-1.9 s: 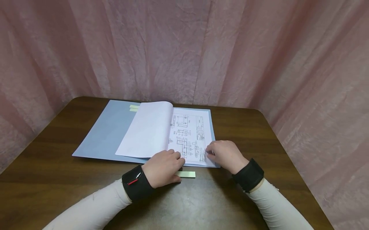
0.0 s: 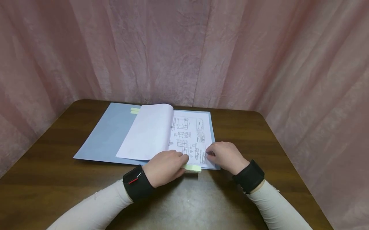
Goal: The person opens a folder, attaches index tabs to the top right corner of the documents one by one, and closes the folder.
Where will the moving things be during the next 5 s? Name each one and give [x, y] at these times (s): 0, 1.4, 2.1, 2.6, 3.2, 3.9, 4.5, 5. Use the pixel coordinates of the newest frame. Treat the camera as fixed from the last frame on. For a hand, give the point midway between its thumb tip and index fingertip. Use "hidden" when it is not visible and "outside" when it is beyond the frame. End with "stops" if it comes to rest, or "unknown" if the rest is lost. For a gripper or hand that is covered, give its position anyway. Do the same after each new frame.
green index tab pad: [191, 168] [188, 147] [188, 147] [188, 149] [190, 151] [191, 153] stops
left hand: [184, 167] [181, 149] [181, 150] [182, 151] [183, 152] [183, 154] stops
right hand: [205, 157] [190, 150] [191, 148] [191, 148] [192, 150] [192, 150] [192, 149] [194, 146]

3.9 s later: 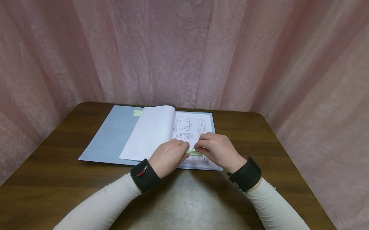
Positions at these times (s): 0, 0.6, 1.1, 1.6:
single green index tab: [192, 151] [191, 150] [193, 148] [196, 143]
right hand: [194, 150] [194, 149] [197, 147] [200, 142]

